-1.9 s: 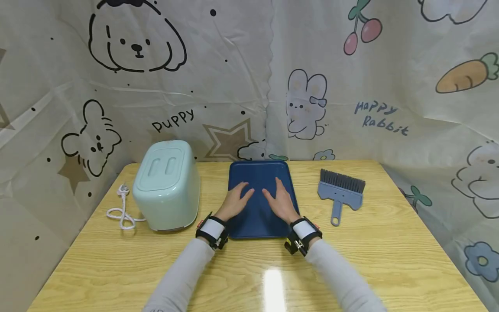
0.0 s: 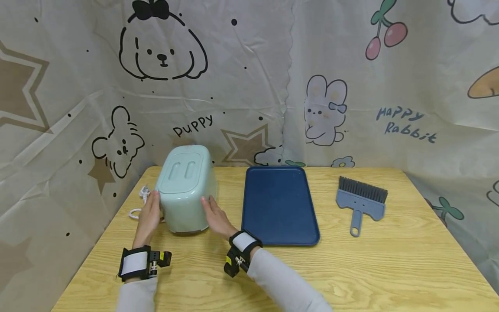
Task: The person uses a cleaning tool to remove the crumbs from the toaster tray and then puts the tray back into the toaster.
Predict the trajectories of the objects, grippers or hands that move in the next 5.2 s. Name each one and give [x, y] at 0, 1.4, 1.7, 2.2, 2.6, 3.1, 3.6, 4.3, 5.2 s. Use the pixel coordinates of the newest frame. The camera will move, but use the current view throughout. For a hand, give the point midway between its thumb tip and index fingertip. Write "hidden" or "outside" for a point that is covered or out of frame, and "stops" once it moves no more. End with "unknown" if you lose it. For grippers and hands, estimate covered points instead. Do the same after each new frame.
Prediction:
mint green toaster: [186, 189] [198, 198] stops
left hand: [154, 187] [179, 196] [192, 204] stops
right hand: [204, 194] [211, 249] [204, 239] [199, 240] [199, 241] [200, 240] [199, 242] [200, 243] [207, 256]

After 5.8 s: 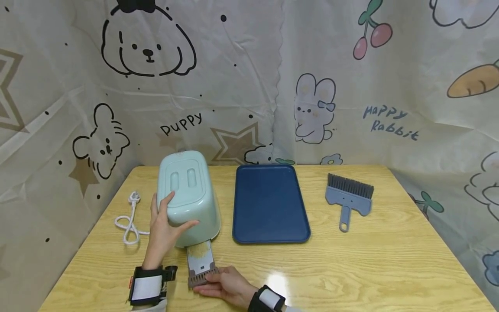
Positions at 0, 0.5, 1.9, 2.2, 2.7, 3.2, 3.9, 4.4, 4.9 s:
metal crumb tray with gray handle: [201, 263] [204, 268] [238, 268] [252, 251] [278, 224] [274, 211] [269, 203] [269, 205] [265, 207]
left hand: [182, 205] [182, 205] [181, 204] [177, 203] [193, 203] [251, 215] [263, 223] [258, 222] [250, 219]
right hand: [201, 272] [204, 280] [247, 288] [258, 272] [277, 244] [272, 232] [264, 225] [261, 227] [270, 234]

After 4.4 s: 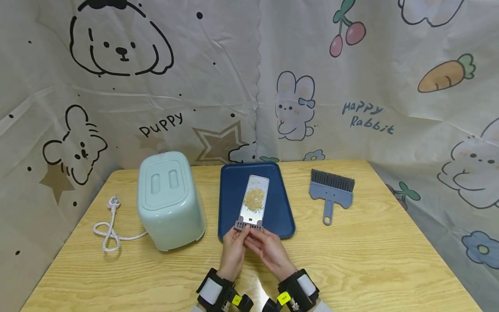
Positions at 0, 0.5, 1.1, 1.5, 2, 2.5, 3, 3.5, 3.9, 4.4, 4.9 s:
metal crumb tray with gray handle: [253, 204] [249, 205] [244, 211] [244, 211] [243, 213] [244, 214] [242, 212] [240, 208] [234, 215] [233, 212] [235, 206]
blue hand brush: [331, 192] [331, 192] [331, 192] [330, 191] [328, 191] [328, 186] [330, 189] [287, 188] [266, 196] [265, 193] [272, 187]
left hand: [243, 221] [235, 218] [229, 222] [228, 221] [228, 222] [228, 223] [226, 222] [224, 214] [227, 213] [224, 211] [222, 210]
right hand: [246, 226] [255, 232] [324, 207] [322, 207] [324, 208] [341, 195] [352, 179] [304, 167] [281, 170] [278, 169] [283, 165]

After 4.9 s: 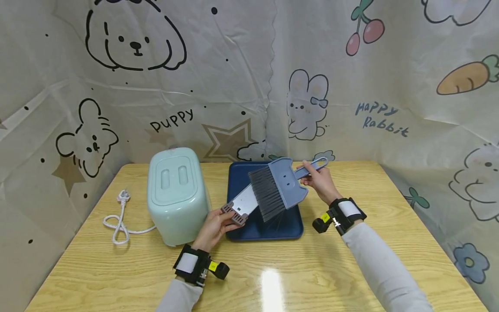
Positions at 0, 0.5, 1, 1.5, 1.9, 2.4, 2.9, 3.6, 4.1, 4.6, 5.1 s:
metal crumb tray with gray handle: [244, 204] [246, 200] [246, 201] [246, 202] [246, 202] [246, 202] [246, 202] [237, 216] [239, 213] [242, 208] [244, 206]
blue hand brush: [282, 186] [288, 184] [290, 183] [293, 180] [295, 179] [298, 181] [298, 183] [267, 192] [271, 189] [278, 186] [283, 183]
right hand: [294, 165] [302, 163] [303, 163] [307, 163] [308, 162] [310, 164] [309, 165] [276, 165] [280, 164] [288, 163] [294, 162]

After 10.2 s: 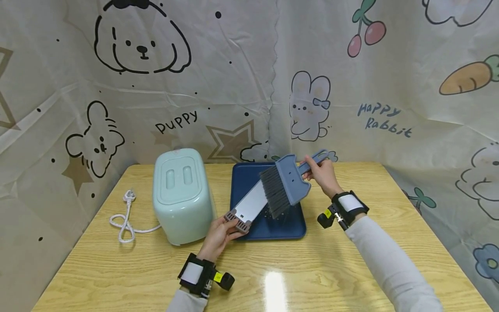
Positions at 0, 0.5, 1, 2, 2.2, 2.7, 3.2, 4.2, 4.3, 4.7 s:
metal crumb tray with gray handle: [249, 206] [249, 205] [248, 204] [246, 203] [245, 203] [245, 209] [239, 221] [244, 214] [245, 212] [247, 210]
blue hand brush: [288, 183] [290, 182] [292, 184] [295, 188] [296, 188] [283, 187] [269, 199] [278, 191] [279, 189] [282, 186]
right hand: [296, 160] [300, 160] [303, 162] [306, 165] [306, 166] [291, 160] [270, 168] [277, 163] [279, 162] [283, 159]

